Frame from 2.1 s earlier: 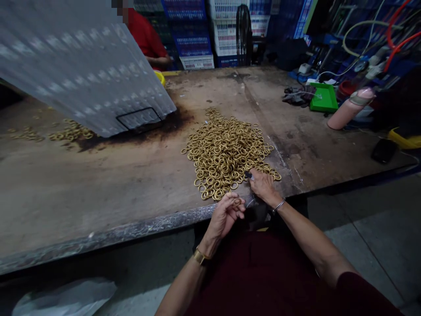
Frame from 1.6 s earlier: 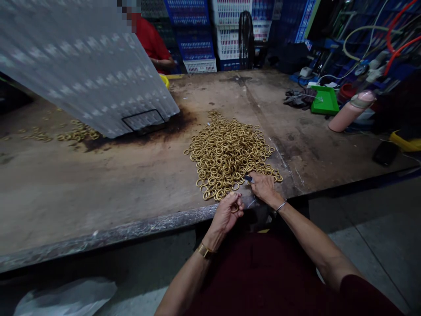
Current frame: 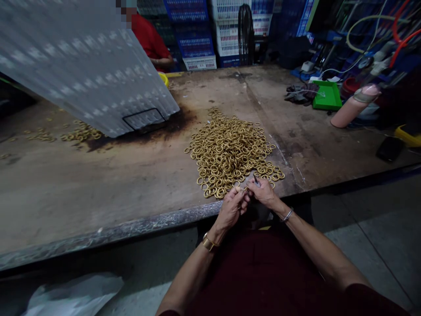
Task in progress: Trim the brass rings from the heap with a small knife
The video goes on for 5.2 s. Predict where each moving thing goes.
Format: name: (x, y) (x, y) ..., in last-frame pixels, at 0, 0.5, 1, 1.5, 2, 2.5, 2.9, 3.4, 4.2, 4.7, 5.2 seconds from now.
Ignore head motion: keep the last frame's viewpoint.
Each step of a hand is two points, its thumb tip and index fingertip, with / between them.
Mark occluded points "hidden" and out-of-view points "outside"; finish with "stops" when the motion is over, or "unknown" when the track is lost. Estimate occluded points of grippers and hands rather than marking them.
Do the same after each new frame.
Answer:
small knife: (257, 181) (249, 193) (271, 180) (263, 180) (257, 184) (256, 186) (255, 184) (255, 185) (259, 179) (256, 176) (255, 176)
left hand: (245, 190)/(244, 195) (245, 190)/(243, 195) (240, 195)/(237, 199) (238, 191)/(238, 198) (249, 189)/(247, 187) (247, 188)/(246, 189) (246, 189)/(245, 192) (244, 189)/(242, 192) (242, 196)/(240, 199) (240, 195)/(241, 196) (241, 185)/(241, 186)
right hand: (248, 183)/(250, 190) (251, 195)/(247, 196) (267, 182)/(264, 179) (262, 183)/(259, 179) (251, 186)/(249, 186) (247, 185)/(245, 189) (245, 186)/(244, 187) (248, 185)/(247, 189) (260, 184)/(256, 179) (259, 179)/(255, 176) (244, 178)/(245, 181)

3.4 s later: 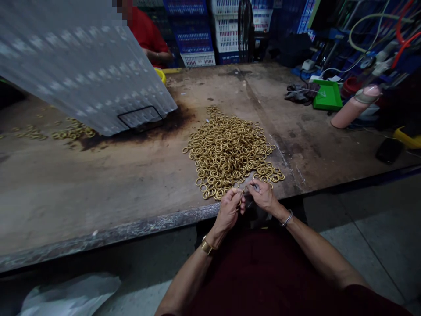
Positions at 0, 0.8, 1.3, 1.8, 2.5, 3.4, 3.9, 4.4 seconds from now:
small knife: (255, 187) (258, 180) (256, 177) (255, 178) (249, 181) (250, 184) (244, 197) (248, 195)
brass ring: hidden hidden hidden (243, 189) (238, 188) (237, 193) (236, 198) (238, 198)
left hand: (244, 192)/(241, 194) (242, 199)/(240, 202) (240, 198)/(240, 198) (241, 188)/(240, 188) (238, 188)/(238, 191) (237, 194)/(236, 199) (238, 197)/(236, 201) (236, 199)/(236, 202)
right hand: (248, 187)/(247, 190) (260, 185)/(255, 180) (258, 180)/(255, 177) (244, 180)/(244, 183) (239, 184)/(240, 188) (240, 189)/(239, 192) (245, 200)/(241, 201) (248, 197)/(243, 196)

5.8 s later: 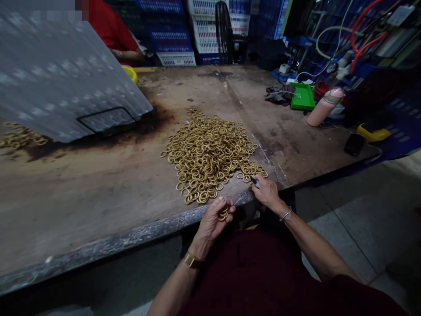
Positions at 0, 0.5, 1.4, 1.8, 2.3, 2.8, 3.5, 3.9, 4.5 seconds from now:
small knife: (255, 182) (242, 183) (238, 188) (237, 196) (234, 196) (240, 175) (233, 187) stops
brass ring: (251, 187) (232, 194) (228, 197) (227, 196) (227, 199) hidden hidden hidden hidden
left hand: (227, 199)/(227, 204) (232, 200)/(234, 192) (229, 196)/(229, 202) (227, 195)/(227, 201) (227, 200)/(227, 208) (225, 200)/(224, 204) (220, 190)/(221, 192) (223, 193)/(224, 194) (222, 193)/(224, 197)
right hand: (253, 184)/(252, 181) (234, 195)/(235, 192) (229, 193)/(232, 196) (235, 198)/(235, 201) (237, 199)/(233, 197) (242, 178)/(242, 176) (231, 189)/(228, 186) (223, 187)/(227, 192) (225, 188)/(227, 192)

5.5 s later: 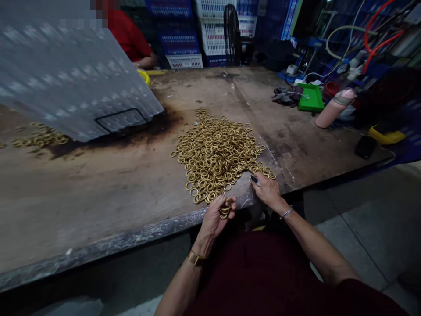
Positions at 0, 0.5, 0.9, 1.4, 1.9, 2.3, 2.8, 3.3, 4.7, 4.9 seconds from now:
small knife: (255, 180) (252, 181) (246, 190) (243, 192) (244, 190) (245, 186) (256, 184) (256, 178) (242, 189) (245, 187)
brass ring: (253, 182) (249, 186) (234, 191) (231, 195) (232, 197) (233, 196) hidden hidden hidden hidden
left hand: (226, 194)/(226, 201) (226, 197)/(226, 200) (227, 195)/(228, 195) (230, 195)/(229, 197) (233, 196)/(232, 198) (233, 198)/(231, 201) (247, 224)/(242, 228) (246, 220)/(243, 230) (232, 198)/(234, 204) (230, 198)/(232, 202)
right hand: (253, 182)/(253, 177) (250, 183)/(250, 180) (238, 191)/(240, 190) (234, 193)/(236, 194) (233, 191)/(236, 197) (236, 190)/(237, 196) (255, 186)/(252, 182) (255, 181)/(256, 177) (233, 194)/(235, 198) (236, 193)/(238, 198)

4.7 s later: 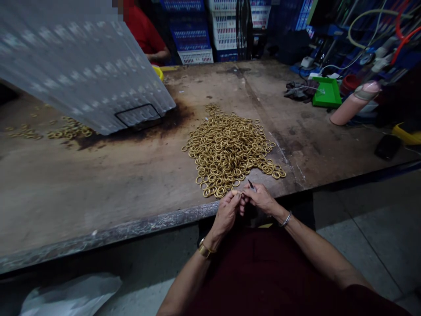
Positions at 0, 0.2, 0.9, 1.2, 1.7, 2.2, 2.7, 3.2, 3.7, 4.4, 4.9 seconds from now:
small knife: (251, 185) (254, 184) (248, 179) (240, 171) (245, 170) (246, 183) (248, 183) (243, 187) (242, 174) (248, 174) (247, 180)
bunch of brass rings: (241, 193) (242, 194) (235, 202) (232, 200) (228, 204) hidden hidden hidden (227, 205) (228, 201) (228, 201)
brass ring: hidden hidden hidden hidden hidden hidden hidden hidden hidden (238, 178) (235, 188)
left hand: (241, 194)/(242, 200) (239, 194)/(241, 198) (234, 196)/(235, 201) (231, 197)/(234, 196) (232, 189)/(232, 192) (231, 180)/(231, 182) (237, 186)/(237, 189) (237, 185)/(235, 187) (232, 190)/(232, 194) (230, 186)/(230, 187) unknown
right hand: (242, 190)/(244, 194) (245, 189)/(246, 194) (247, 182)/(244, 178) (239, 174)/(239, 172) (243, 172)/(242, 171) (242, 184)/(238, 183) (237, 184)/(239, 188) (242, 190)/(239, 192) (241, 175)/(240, 175) (240, 174)/(241, 177) (236, 181)/(236, 184)

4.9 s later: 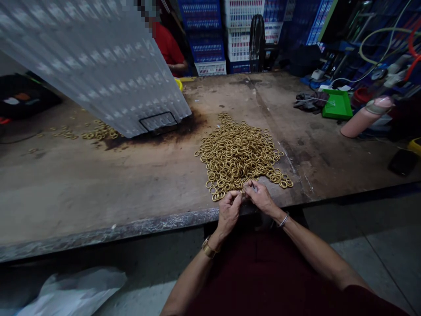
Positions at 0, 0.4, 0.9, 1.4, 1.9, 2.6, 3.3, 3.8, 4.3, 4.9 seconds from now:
small knife: (255, 187) (252, 190) (256, 184) (248, 193) (258, 176) (258, 183) (255, 188) (256, 186) (248, 195) (261, 171)
right hand: (244, 188)/(244, 191) (243, 189)/(246, 194) (247, 188)/(248, 193) (251, 196)/(247, 194) (257, 177)/(261, 175) (251, 192)/(253, 192) (244, 191)/(248, 195) (249, 190)/(249, 194) (251, 197)/(248, 194) (261, 174)/(262, 171)

